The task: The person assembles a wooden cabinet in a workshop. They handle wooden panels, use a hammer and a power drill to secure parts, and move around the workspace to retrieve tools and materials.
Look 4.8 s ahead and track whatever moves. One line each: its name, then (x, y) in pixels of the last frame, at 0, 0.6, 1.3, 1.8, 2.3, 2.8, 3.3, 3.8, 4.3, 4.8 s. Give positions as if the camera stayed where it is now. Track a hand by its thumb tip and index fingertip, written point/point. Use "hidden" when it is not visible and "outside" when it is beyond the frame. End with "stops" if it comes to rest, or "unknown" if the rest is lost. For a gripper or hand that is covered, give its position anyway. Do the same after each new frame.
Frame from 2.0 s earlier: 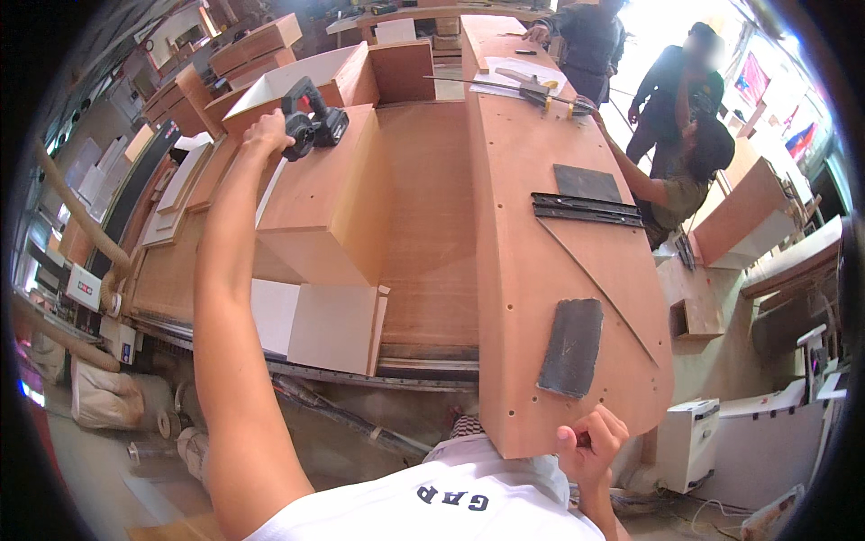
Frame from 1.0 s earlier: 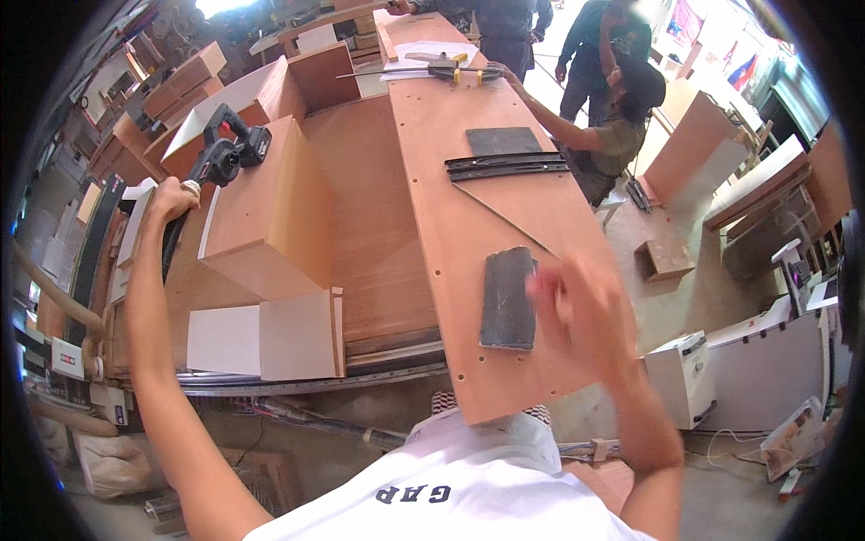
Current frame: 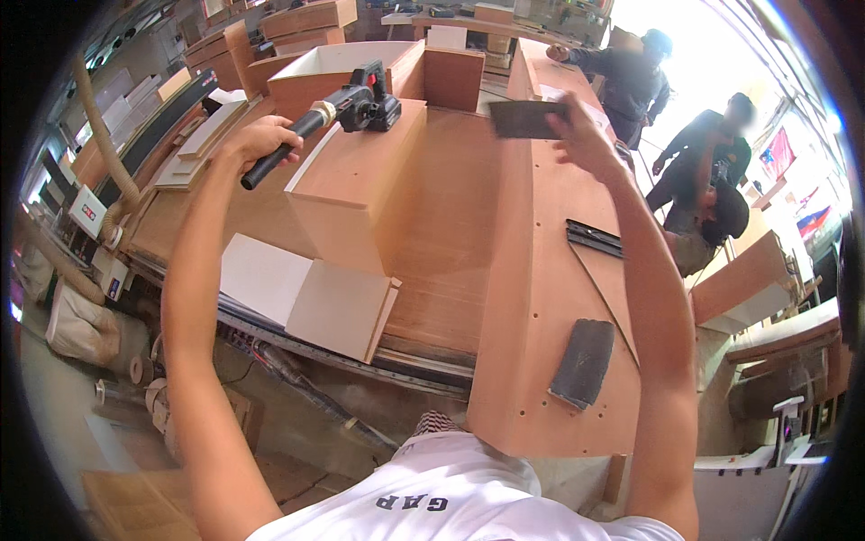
dark gray rectangular sheet: (527, 119) (348, 156) (337, 155) (344, 152) stops
left hand: (301, 142)/(299, 139) (279, 145)/(283, 135) (290, 153)/(288, 146) (272, 146)/(257, 147) (335, 362)/(329, 361) (391, 313)/(383, 313) (559, 363)/(497, 336) (581, 388)/(538, 343) (617, 382)/(605, 364) (614, 364)/(602, 346)
right hand: (553, 126)/(559, 110) (348, 143)/(350, 128) (343, 147)/(352, 133) (368, 178)/(383, 161) (546, 248)/(563, 241) (733, 340)/(738, 365) (582, 446)/(576, 446) (549, 467)/(528, 478) (591, 449)/(567, 462) (615, 415)/(589, 436)

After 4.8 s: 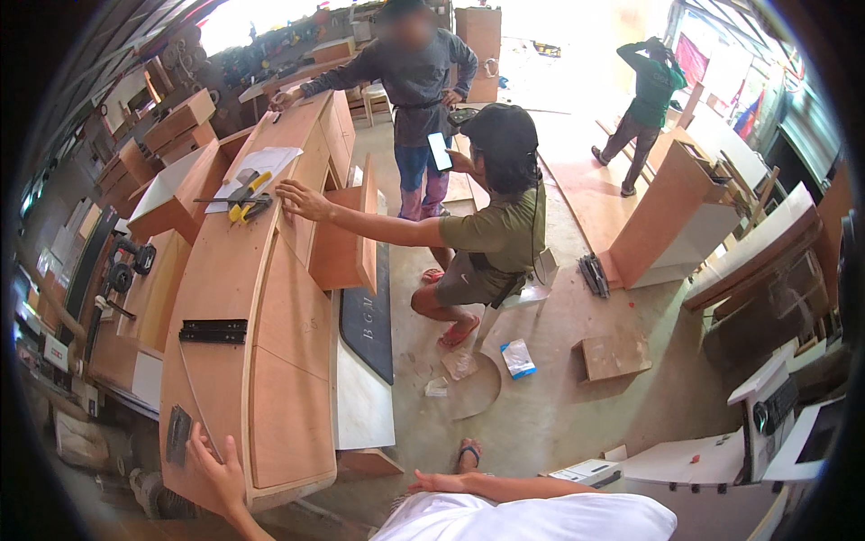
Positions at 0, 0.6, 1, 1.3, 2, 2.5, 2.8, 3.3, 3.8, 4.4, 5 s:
left hand: (227, 442)/(197, 428) (303, 432)/(278, 409) (485, 432)/(494, 415) (482, 403)/(484, 403) (547, 400)/(554, 398) (604, 399)/(603, 396) (615, 375)/(614, 377) (633, 278)/(629, 283) (658, 237)/(656, 244) (660, 137)/(652, 140) (669, 147)/(663, 145)
right hand: (410, 472)/(402, 490) (493, 407)/(493, 410) (529, 446)/(530, 453) (524, 455)/(527, 458) (574, 438)/(570, 434) (625, 435)/(626, 433) (637, 417)/(637, 417) (656, 316)/(657, 315) (678, 270)/(674, 271) (712, 198)/(724, 194) (722, 192)/(719, 187)

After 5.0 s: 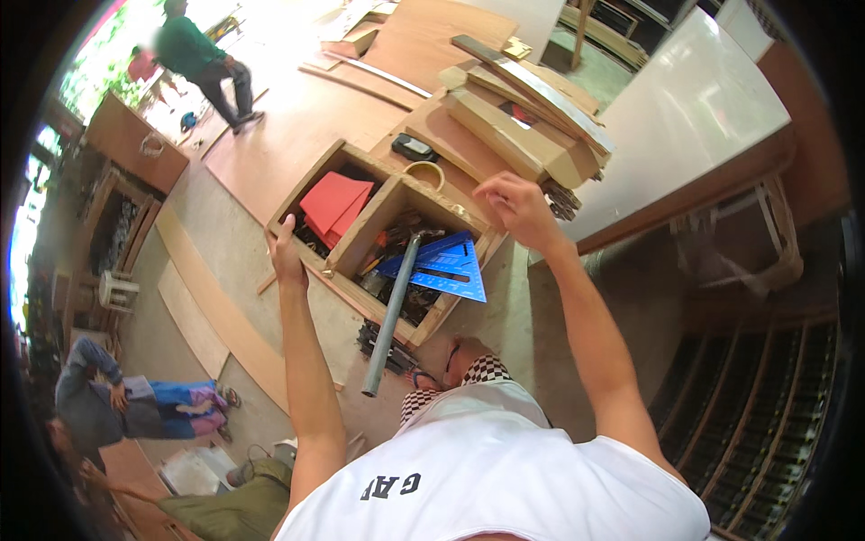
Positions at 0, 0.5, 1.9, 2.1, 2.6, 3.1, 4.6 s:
roll of masking tape: (423, 177) (425, 166) (409, 228) stops
stack of red plastic cards: (335, 206) (335, 206) (330, 182) (355, 180) (400, 173) (426, 151) (532, 302)
left hand: (291, 215)/(285, 208) (293, 229)/(267, 226) (315, 210)/(309, 192) (336, 206)/(330, 187) (380, 147)/(405, 144) (407, 124)/(413, 140) (561, 303)/(501, 294)
right hand: (492, 207)/(478, 197) (437, 187)/(430, 178) (390, 176)/(366, 137) (363, 176)/(341, 143) (417, 171)/(392, 130) (448, 206)/(435, 128) (540, 310)/(531, 279)

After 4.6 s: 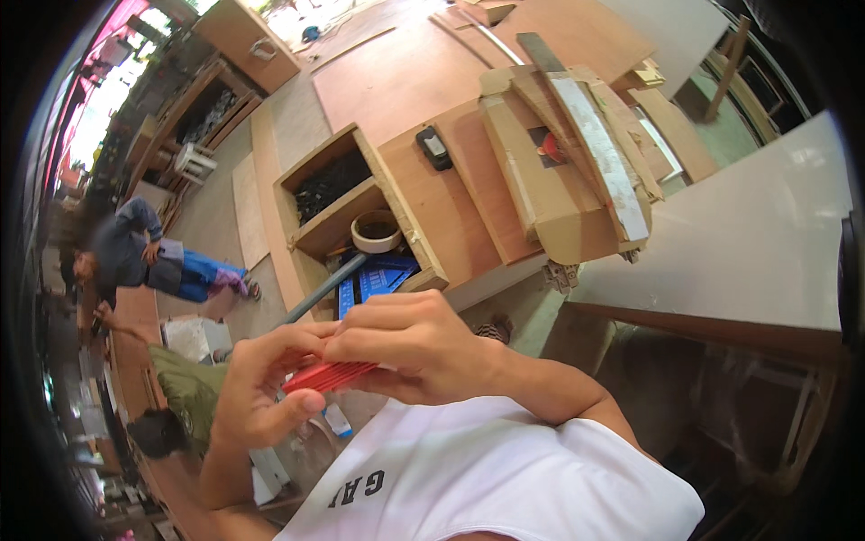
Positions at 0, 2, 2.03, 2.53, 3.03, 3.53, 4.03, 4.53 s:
stack of red plastic cards: (328, 375) (310, 458) (314, 460) (354, 464) (336, 431) (261, 374) (234, 323) (187, 271)
left hand: (325, 395)/(331, 349) (287, 451)/(304, 427) (288, 454)/(306, 431) (329, 465)/(337, 440) (315, 423)/(333, 409) (246, 362)/(262, 354) (219, 311)/(232, 315) (182, 260)/(191, 254)
right hand: (347, 384)/(336, 356) (334, 467)/(288, 436) (339, 469)/(291, 439) (381, 470)/(331, 450) (359, 444)/(313, 414) (273, 402)/(255, 359) (240, 346)/(233, 312) (190, 277)/(184, 268)

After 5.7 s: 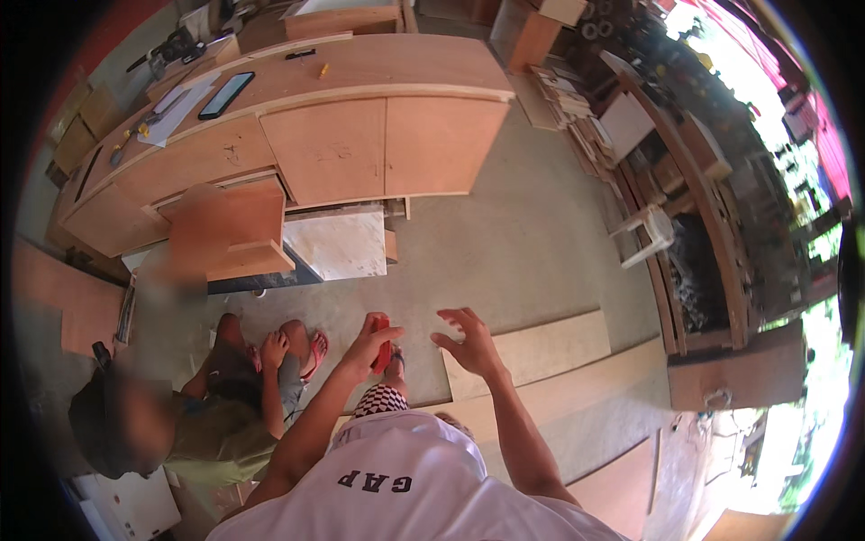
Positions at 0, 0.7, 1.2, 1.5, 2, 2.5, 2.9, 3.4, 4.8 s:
stack of red plastic cards: (380, 344) (398, 300) (404, 288) (389, 299) (388, 322) (385, 291) (360, 229) (370, 178) (370, 257)
plywood cabinet door: (439, 145) (439, 145) (439, 148) (435, 154) (452, 140) (476, 163) (499, 167) (510, 165) (492, 160)
plywood cabinet door: (328, 151) (328, 151) (328, 151) (328, 151) (328, 151) (328, 151) (328, 151) (328, 146) (306, 183)
left hand: (398, 324)/(388, 320) (403, 276)/(388, 285) (413, 269)/(391, 280) (391, 280)/(370, 292) (389, 301)/(376, 301) (396, 279)/(384, 275) (355, 201)/(361, 203) (379, 151)/(378, 167) (383, 243)/(348, 235)
right hand: (432, 340)/(440, 313) (403, 146)/(403, 97) (399, 142)/(393, 104) (396, 135)/(393, 98) (410, 156)/(410, 134) (482, 199)/(476, 179) (542, 206)/(523, 188) (549, 199)/(539, 188) (410, 109)/(413, 116)

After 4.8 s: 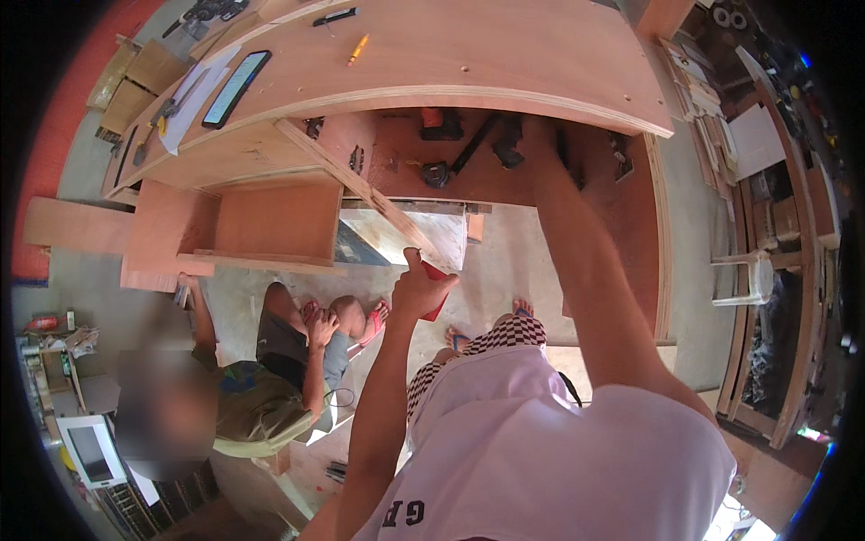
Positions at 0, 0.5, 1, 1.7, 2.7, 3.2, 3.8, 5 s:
stack of red plastic cards: (435, 291) (453, 269) (444, 270) (465, 268) (454, 254) (455, 267) (457, 283) hidden
plywood cabinet door: (362, 193) (375, 174) (383, 156) (374, 141) (370, 185) (387, 192) stops
black and yellow cordless drill: (511, 142) (542, 229) (367, 242) (256, 202) (248, 182) (248, 182) (248, 182) hidden
left hand: (454, 279)/(414, 256) (471, 264)/(435, 237) (480, 264)/(453, 226) (493, 256)/(455, 211) (470, 269)/(437, 241) (469, 279)/(439, 251) (475, 294)/(442, 262) (498, 313)/(466, 292)
right hand: (517, 96)/(523, 102) (529, 252)/(539, 224) (364, 319)/(360, 220) (276, 213)/(274, 201) (501, 226)/(501, 240) (392, 163)/(396, 153) (410, 167)/(415, 162) (471, 240)/(482, 232)

